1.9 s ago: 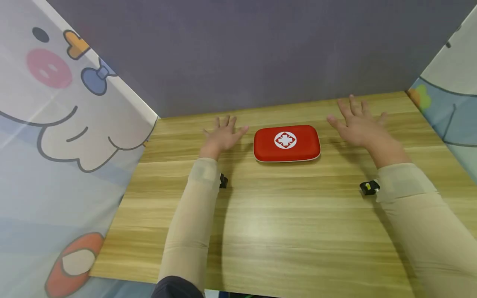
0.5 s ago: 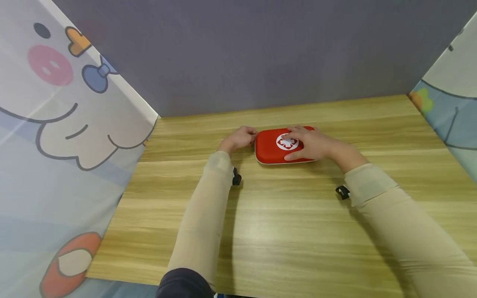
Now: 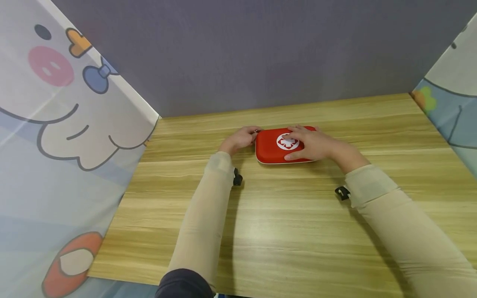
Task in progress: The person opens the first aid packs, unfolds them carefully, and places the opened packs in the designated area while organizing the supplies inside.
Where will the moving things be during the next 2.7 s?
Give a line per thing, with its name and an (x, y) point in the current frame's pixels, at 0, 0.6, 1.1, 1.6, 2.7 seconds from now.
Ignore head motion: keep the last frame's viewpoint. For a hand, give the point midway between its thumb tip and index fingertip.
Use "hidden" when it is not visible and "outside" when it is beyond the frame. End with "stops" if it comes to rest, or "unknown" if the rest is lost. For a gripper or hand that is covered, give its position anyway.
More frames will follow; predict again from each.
left hand: (261, 131) (259, 136) (258, 136) (251, 141) (247, 156)

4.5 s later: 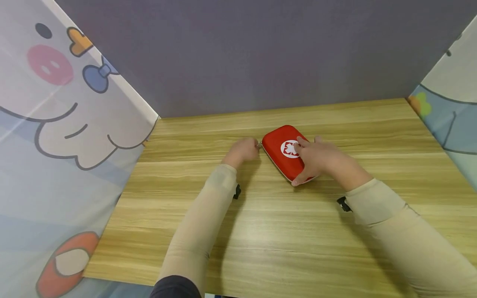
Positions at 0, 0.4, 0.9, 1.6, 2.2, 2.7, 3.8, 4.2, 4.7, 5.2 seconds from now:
left hand: (256, 151) (260, 148) (259, 149) (261, 151) (259, 157) (259, 162) (261, 170) (261, 172) stops
right hand: (295, 166) (293, 166) (293, 167) (289, 168) stops

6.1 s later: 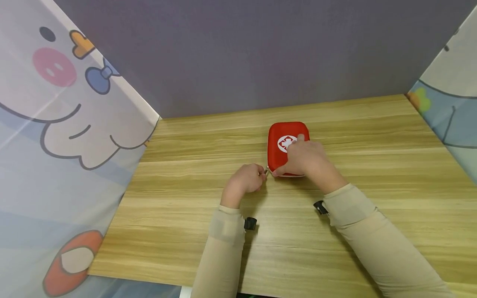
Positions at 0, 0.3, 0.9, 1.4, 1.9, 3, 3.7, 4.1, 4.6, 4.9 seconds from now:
red zippered first aid case: (289, 150) (289, 150) (290, 149) (297, 153) (298, 151) (300, 148) stops
left hand: (264, 182) (265, 186) (261, 183) (258, 173) (258, 169) (267, 177) (277, 184) (275, 183) (273, 176) (271, 166)
right hand: (286, 167) (288, 163) (287, 160) (297, 170) (295, 175) (287, 165) stops

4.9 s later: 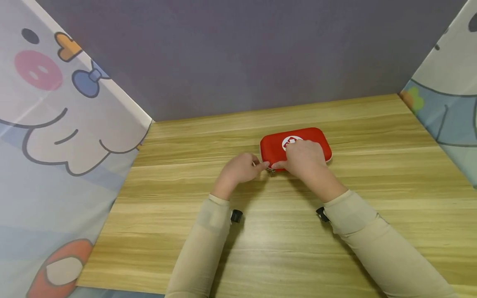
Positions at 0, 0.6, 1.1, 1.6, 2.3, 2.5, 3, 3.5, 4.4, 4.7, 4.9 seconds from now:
red zippered first aid case: (296, 149) (287, 152) (276, 157) (270, 158) (270, 156) (270, 154) (274, 152) (280, 152) (292, 153) (294, 155) (295, 155)
left hand: (265, 168) (267, 154) (263, 172) (262, 172) (260, 168) (259, 158) (277, 145) (264, 150) (260, 173) stops
right hand: (284, 167) (285, 162) (279, 165) (274, 168) (271, 168) (267, 166) (271, 151) (287, 145) (322, 145) (335, 153) (339, 157)

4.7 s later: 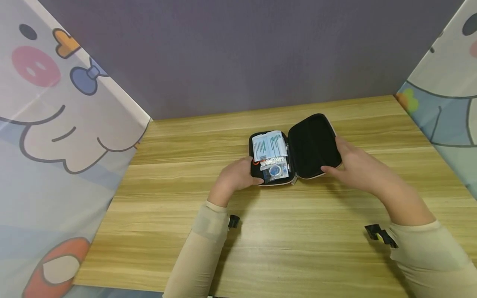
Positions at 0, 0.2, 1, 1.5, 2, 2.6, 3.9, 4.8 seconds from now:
pale blue printed flat packet: (269, 146) (269, 146) (269, 146) (269, 146) (269, 146) (268, 145) (326, 126) (333, 148)
right hand: (333, 152) (337, 156) (338, 166) (336, 166) (301, 153) (281, 154) (344, 104) (347, 130)

